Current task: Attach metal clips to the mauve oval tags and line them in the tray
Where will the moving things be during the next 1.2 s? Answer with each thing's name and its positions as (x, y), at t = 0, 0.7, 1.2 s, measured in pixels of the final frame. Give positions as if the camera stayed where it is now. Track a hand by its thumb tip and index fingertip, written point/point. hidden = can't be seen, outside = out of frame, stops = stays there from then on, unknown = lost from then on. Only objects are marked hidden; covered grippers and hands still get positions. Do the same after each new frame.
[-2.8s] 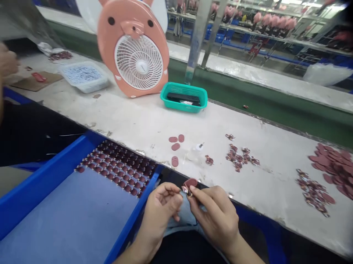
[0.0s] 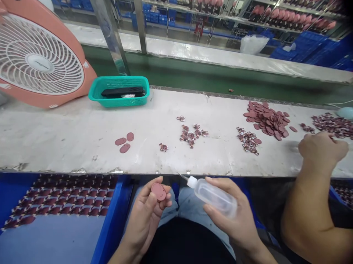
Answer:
clear glue bottle with needle tip: (214, 197) (219, 214) (216, 212)
mauve oval tag: (158, 191) (166, 195) (167, 196)
left hand: (156, 189)/(160, 178) (164, 196)/(168, 183) (165, 197)/(168, 184)
right hand: (205, 203)/(207, 183) (216, 223)/(208, 196) (212, 220)/(204, 195)

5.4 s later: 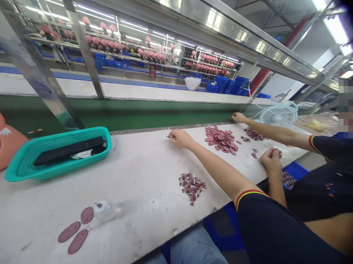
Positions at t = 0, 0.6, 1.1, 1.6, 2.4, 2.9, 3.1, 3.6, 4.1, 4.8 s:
small metal clip: (172, 136) (202, 221) outside outside outside outside outside outside outside outside
right hand: (169, 140)/(170, 136) (199, 230)/(194, 209) outside outside outside outside outside outside outside outside

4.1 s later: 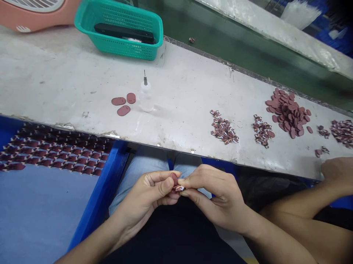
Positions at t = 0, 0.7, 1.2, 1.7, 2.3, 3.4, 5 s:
clear glue bottle with needle tip: (146, 96) (146, 96) (146, 96) (146, 96) (146, 96) (143, 101) (218, 211)
mauve oval tag: (173, 180) (163, 179) (153, 159) (81, 167) (3, 181) (18, 173) (18, 173)
mauve oval tag: (124, 110) (124, 110) (124, 110) (124, 110) (124, 110) (124, 110) (140, 177)
small metal clip: (178, 188) (163, 185) (137, 169) (70, 167) hidden (8, 175) (8, 175)
left hand: (179, 177)/(182, 178) (161, 180)/(172, 175) (131, 170)/(135, 168) (71, 163)/(79, 164) (20, 173)/(16, 176) (120, 135)/(111, 109) (127, 180)/(140, 165)
right hand: (184, 190)/(178, 186) (170, 189)/(164, 180) (153, 172)/(148, 165) (119, 198)/(109, 196) (144, 175)/(133, 173) (137, 109)/(144, 99) (212, 253)/(198, 179)

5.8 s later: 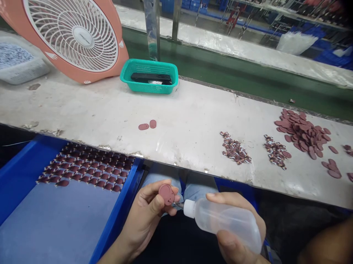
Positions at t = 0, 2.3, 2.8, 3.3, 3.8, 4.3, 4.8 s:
clear glue bottle with needle tip: (225, 221) (177, 137) stops
mauve oval tag: (167, 194) hidden (170, 185) (181, 200) (180, 199) (180, 199) (177, 195)
small metal clip: hidden hidden (221, 184) (195, 198) (189, 201) (185, 205) (181, 202)
right hand: (220, 242)/(212, 197) (216, 158)/(227, 145) (222, 187)/(215, 177) (196, 206)/(192, 199) (192, 206)/(184, 204) (190, 209)/(186, 212) (187, 204)/(181, 206)

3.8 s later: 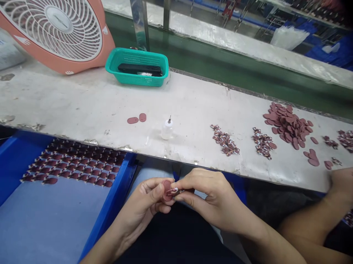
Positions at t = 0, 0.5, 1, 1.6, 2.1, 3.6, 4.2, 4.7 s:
mauve oval tag: (167, 190) (166, 190) (163, 186) (157, 188) (147, 193) (54, 191) hidden hidden
small metal clip: (174, 191) (170, 195) (167, 193) (161, 192) (154, 193) hidden hidden hidden
left hand: (166, 183)/(173, 184) (168, 184)/(173, 186) (168, 181)/(171, 183) (161, 185)/(164, 186) (152, 188)/(160, 186) (54, 189)/(48, 195) unknown
right hand: (177, 195)/(169, 193) (175, 198)/(171, 201) (172, 193)/(167, 196) (165, 195)/(156, 192) (158, 198)/(151, 191) (142, 181)/(136, 179) (155, 174)/(149, 172) (195, 132)/(193, 132)

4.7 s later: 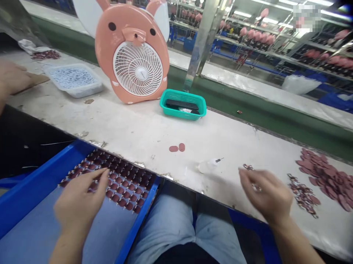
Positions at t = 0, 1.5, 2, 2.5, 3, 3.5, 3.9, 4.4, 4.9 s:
clear glue bottle with needle tip: (208, 166) (208, 166) (208, 166) (224, 182) outside outside outside outside outside
mauve oval tag: (174, 148) (193, 208) (197, 213) (200, 218) (204, 224) (203, 225) stops
right hand: (239, 172)/(237, 171) (208, 232)/(201, 213) (210, 188)/(208, 180) (221, 190)/(226, 171) outside/(289, 242) outside/(284, 247) outside/(285, 248) outside/(287, 246) outside/(284, 246)

